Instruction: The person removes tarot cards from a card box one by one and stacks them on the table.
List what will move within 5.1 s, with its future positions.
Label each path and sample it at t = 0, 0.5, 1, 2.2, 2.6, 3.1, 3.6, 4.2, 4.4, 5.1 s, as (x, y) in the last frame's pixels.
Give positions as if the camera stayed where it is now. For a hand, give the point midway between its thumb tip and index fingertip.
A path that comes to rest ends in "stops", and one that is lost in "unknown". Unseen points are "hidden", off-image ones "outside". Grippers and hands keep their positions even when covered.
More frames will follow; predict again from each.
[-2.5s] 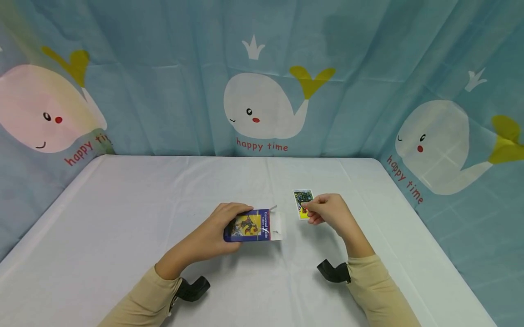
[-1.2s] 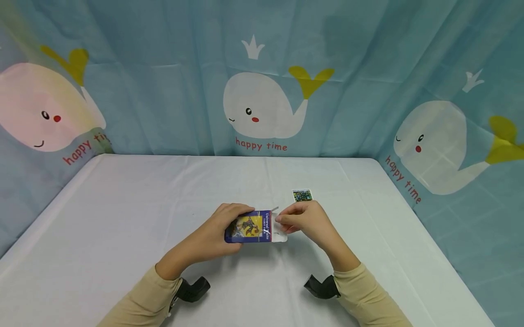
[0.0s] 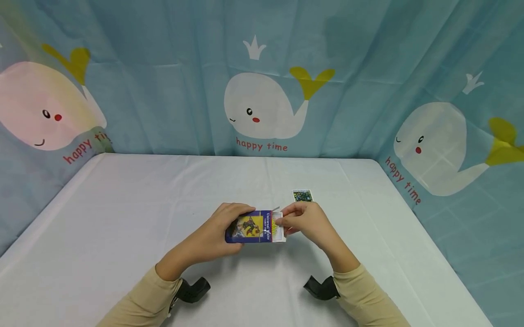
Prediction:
white tarot card with yellow arc: (278, 227) (280, 228) (283, 228) (303, 212) (305, 198) (307, 195) (307, 198) (305, 201) stops
right hand: (273, 222) (278, 218) (291, 218) (319, 210) (322, 203) (318, 205) (314, 209) (313, 213) (312, 215) (314, 219)

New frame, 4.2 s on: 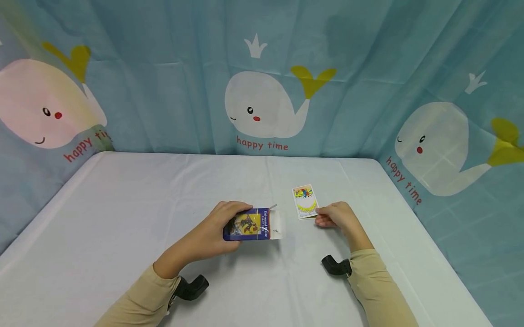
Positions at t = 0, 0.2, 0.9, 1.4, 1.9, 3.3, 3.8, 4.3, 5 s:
right hand: (313, 213) (313, 214) (314, 218) (314, 219) (310, 211) (277, 222) (271, 223) stops

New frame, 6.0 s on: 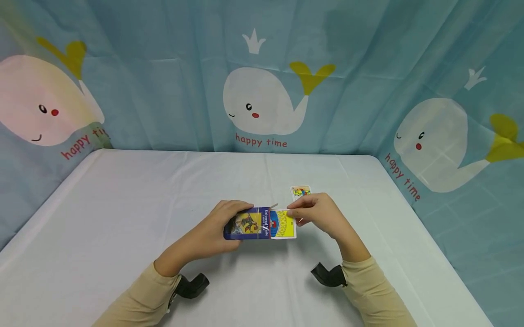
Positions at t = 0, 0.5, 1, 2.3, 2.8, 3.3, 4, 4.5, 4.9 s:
yellow tarot card with blue figure: (282, 224) (284, 221) (286, 222) (296, 218) (303, 202) (310, 186) (307, 187) (307, 193) (306, 196)
right hand: (283, 214) (293, 210) (297, 212) (311, 212) (320, 202) (323, 194) (316, 200) (314, 205) (312, 208)

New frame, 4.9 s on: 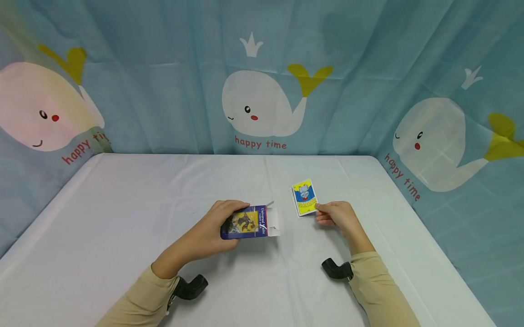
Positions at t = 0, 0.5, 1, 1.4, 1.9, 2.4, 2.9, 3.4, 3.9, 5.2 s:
right hand: (312, 209) (312, 211) (313, 215) (313, 217) (312, 216) (312, 216) (302, 209) (288, 213) (282, 215) (268, 222)

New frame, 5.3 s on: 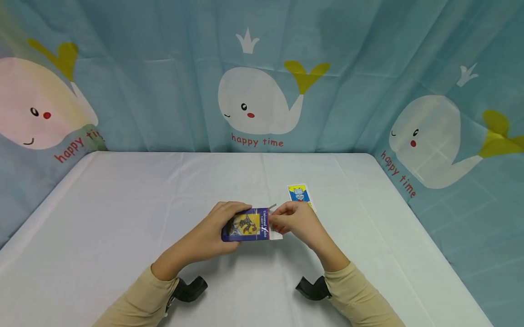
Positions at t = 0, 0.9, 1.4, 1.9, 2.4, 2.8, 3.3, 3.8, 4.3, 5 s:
blue tarot card with moon and house: hidden (275, 224) (278, 224) (282, 223) (285, 221) (287, 222) (291, 222) (296, 219) (302, 201) (304, 191)
right hand: (265, 221) (271, 217) (276, 214) (282, 211) (292, 207) (297, 209) (301, 210) (309, 207) (318, 199) (316, 199)

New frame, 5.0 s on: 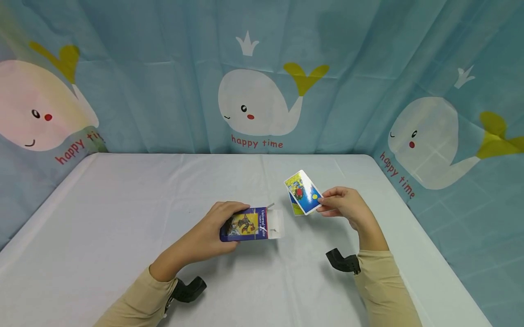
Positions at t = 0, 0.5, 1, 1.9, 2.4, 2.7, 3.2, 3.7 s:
right hand: (316, 200) (311, 202) (306, 206) (307, 211) stops

